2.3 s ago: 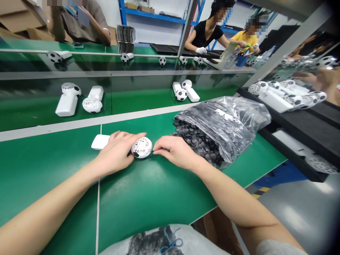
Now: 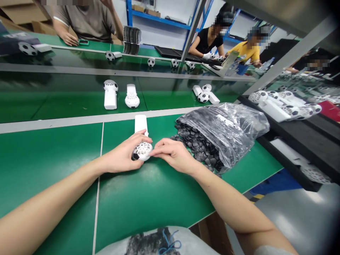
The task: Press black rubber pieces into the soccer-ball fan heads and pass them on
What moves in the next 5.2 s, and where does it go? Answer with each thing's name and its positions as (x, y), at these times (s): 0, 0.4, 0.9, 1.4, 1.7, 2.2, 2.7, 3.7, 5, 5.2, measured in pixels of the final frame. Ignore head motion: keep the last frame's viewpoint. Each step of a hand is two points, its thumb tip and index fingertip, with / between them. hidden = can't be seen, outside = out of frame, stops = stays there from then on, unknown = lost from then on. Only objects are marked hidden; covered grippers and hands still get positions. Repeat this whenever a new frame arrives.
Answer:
white soccer-ball handheld fan: (141, 140) (141, 139) (149, 135) (137, 133) (133, 137) (131, 134) (129, 102) (99, 84) stops
white soccer-ball handheld fan: (132, 96) (132, 96) (132, 96) (132, 96) (132, 96) (132, 96) (132, 96) (170, 101) (135, 151) (136, 150)
left hand: (143, 160)/(153, 145) (149, 157)/(153, 148) (147, 161)/(151, 147) (130, 155)/(145, 140) (136, 154)/(144, 139) (141, 149)/(143, 140) (119, 118)/(114, 112) (165, 122)/(172, 108) (152, 155)/(152, 135) (153, 154)/(152, 136)
right hand: (155, 153)/(151, 156) (147, 155)/(151, 151) (169, 140)/(168, 140) (165, 134)/(164, 136) (149, 144)/(148, 145) (142, 146)/(144, 146) (170, 144)/(173, 140) (184, 138)/(175, 135) (152, 154)/(155, 139) (151, 154)/(154, 138)

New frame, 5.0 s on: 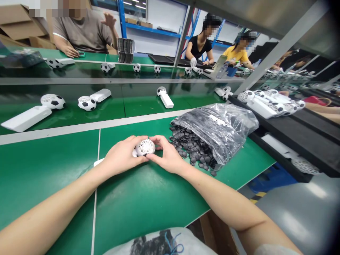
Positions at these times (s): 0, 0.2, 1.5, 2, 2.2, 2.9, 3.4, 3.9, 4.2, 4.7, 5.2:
white soccer-ball handheld fan: (130, 153) (131, 152) (128, 147) (126, 146) (127, 146) (131, 140) (144, 145) (144, 145) (144, 143) (145, 144) (144, 141)
left hand: (148, 157)/(148, 138) (149, 156)/(148, 139) (139, 157)/(147, 138) (151, 159)/(146, 139) (150, 157)/(147, 141) (146, 159)/(148, 142) (143, 165)/(153, 147) (150, 168)/(152, 145) (152, 164)/(152, 147) (149, 162)/(152, 146) (143, 159)/(147, 145)
right hand: (148, 156)/(150, 141) (147, 156)/(149, 141) (156, 152)/(151, 149) (151, 154)/(150, 155) (148, 155)/(151, 148) (162, 150)/(161, 150) (157, 150)/(154, 151) (155, 158)/(148, 164) (149, 160)/(149, 153) (157, 143)/(158, 141) (165, 145)/(165, 147)

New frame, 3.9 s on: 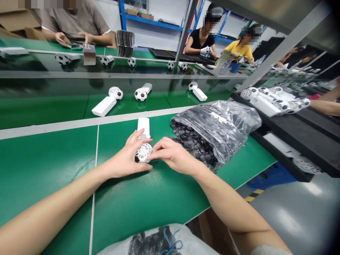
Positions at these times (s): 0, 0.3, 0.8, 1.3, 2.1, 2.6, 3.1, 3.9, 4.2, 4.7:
white soccer-ball handheld fan: (143, 142) (144, 140) (144, 141) (144, 138) (147, 142) (149, 143) (150, 142) (129, 112) (110, 103) (110, 103)
white soccer-ball handheld fan: hidden hidden hidden hidden (2, 100) (2, 100) (2, 100) (2, 100) (2, 100) (40, 98)
left hand: (150, 166)/(152, 142) (152, 161)/(152, 145) (148, 160)/(151, 143) (143, 156)/(147, 142) (140, 160)/(147, 144) (146, 160)/(146, 143) (147, 155)/(145, 144) (122, 124)/(120, 114) (97, 94)/(91, 93) (61, 108)/(45, 116)
right hand: (155, 155)/(148, 162) (149, 157)/(149, 150) (157, 140)/(158, 138) (165, 142)/(165, 144) (158, 147)/(156, 146) (150, 153)/(146, 155) (145, 154)/(147, 154) (163, 142)/(165, 137) (168, 143)/(164, 142) (165, 139)/(164, 140)

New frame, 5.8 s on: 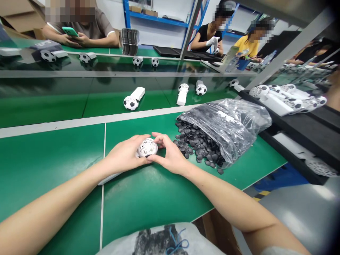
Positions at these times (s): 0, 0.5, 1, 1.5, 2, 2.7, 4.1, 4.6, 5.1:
white soccer-ball handheld fan: (132, 157) (133, 152) (136, 140) (135, 141) (133, 141) (132, 140) (145, 138) stops
left hand: (152, 159)/(151, 137) (141, 156)/(150, 138) (133, 145)/(150, 135) (136, 154)/(151, 136) (138, 155)/(150, 136) (153, 156)/(150, 136) (155, 160)/(157, 146) (152, 159)/(156, 146) (155, 157)/(157, 145)
right hand: (148, 159)/(154, 145) (164, 141)/(164, 139) (167, 141)/(164, 138) (161, 147)/(154, 146) (165, 141)/(160, 141) (153, 152)/(153, 151) (152, 155)/(153, 152) (150, 159)/(158, 146) (151, 155)/(157, 148)

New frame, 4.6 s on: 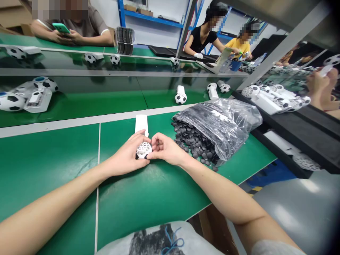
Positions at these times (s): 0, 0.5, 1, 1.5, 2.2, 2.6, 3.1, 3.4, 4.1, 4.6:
white soccer-ball handheld fan: (142, 138) (142, 136) (142, 137) (141, 137) (141, 136) (136, 134) (139, 136) (142, 139) (150, 142) (150, 144)
right hand: (146, 159)/(154, 146) (147, 155)/(153, 148) (151, 154)/(149, 155) (153, 152)/(149, 156) (146, 154)/(149, 143) (168, 145)/(169, 141) (169, 140)/(167, 140) (159, 143)/(158, 143) (153, 151)/(151, 151) (152, 153)/(151, 153)

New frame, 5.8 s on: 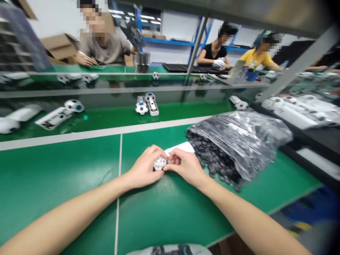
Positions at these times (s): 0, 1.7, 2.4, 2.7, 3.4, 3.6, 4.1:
white soccer-ball handheld fan: (171, 157) (139, 112) stops
white soccer-ball handheld fan: (19, 118) hidden (156, 158) (155, 157) (148, 154) (149, 151) (157, 149)
small black rubber piece: hidden (183, 144) (169, 161) (167, 162) (158, 157) stops
right hand: (164, 166)/(170, 163) (185, 145)/(183, 144) (171, 163)/(171, 159) (168, 162)/(170, 158) (186, 148)/(185, 148) (184, 156)/(184, 153) (181, 155)/(179, 156)

